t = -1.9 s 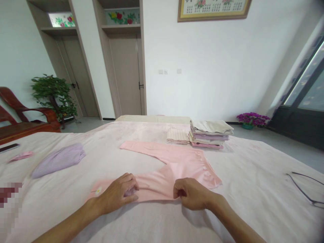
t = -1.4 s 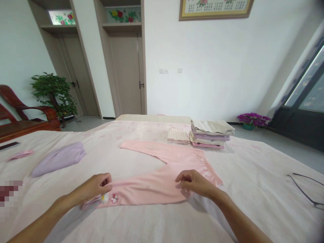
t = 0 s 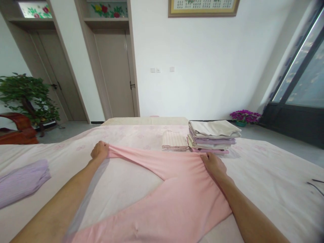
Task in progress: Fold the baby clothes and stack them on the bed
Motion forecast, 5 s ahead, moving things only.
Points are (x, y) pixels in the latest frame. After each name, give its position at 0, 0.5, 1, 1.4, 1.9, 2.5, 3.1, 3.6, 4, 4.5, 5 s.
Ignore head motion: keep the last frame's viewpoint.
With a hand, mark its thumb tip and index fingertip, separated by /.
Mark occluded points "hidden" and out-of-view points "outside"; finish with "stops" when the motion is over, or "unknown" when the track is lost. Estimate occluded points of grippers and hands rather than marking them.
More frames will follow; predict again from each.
pink baby pants: (171, 188) (171, 188) (171, 188) (171, 188) (171, 187) (169, 194) (166, 198) (169, 199) (173, 193) stops
left hand: (108, 145)/(106, 147) (114, 147)/(110, 151) (111, 145)/(110, 145) (114, 147)/(113, 146) (123, 160)/(125, 158) outside outside/(45, 242) outside outside/(170, 223) unknown
right hand: (204, 155)/(205, 158) (203, 155)/(206, 159) (202, 155)/(205, 159) (205, 153)/(207, 158) (207, 159)/(209, 157) outside outside (200, 224)/(202, 240) (195, 217)/(189, 193) (214, 195)/(206, 188) (241, 219)/(228, 218)

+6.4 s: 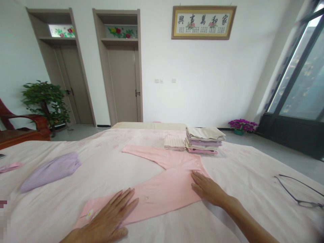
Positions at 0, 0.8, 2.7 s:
pink baby pants: (169, 175) (169, 175) (158, 183)
left hand: (126, 230)/(137, 202) (161, 158)/(161, 154) (96, 173)/(97, 172)
right hand: (193, 184)/(190, 177) (184, 165)/(180, 162) (201, 161)/(198, 159)

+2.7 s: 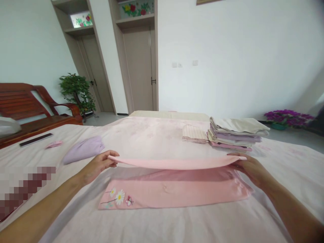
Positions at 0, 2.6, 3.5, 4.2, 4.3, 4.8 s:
pink baby pants: (177, 177) (180, 160) (180, 161) (180, 161) (179, 160) (182, 161)
left hand: (116, 159)/(117, 158) (135, 148)/(133, 145) (167, 166)/(167, 168) (165, 166)/(166, 168) (165, 166)/(166, 168) (160, 159)/(160, 162)

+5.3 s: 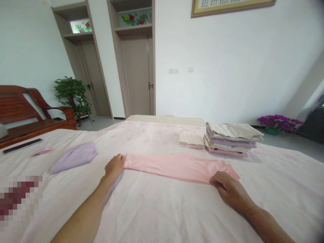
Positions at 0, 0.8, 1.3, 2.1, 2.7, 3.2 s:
left hand: (124, 157)/(124, 161) (125, 156)/(124, 158) (128, 154)/(126, 155) (128, 156)/(129, 153) (148, 169)/(153, 167) (169, 182)/(172, 182)
right hand: (220, 185)/(215, 187) (219, 185)/(214, 186) (218, 185)/(213, 186) (220, 186)/(214, 186) (218, 187)/(209, 188) (205, 186)/(197, 187)

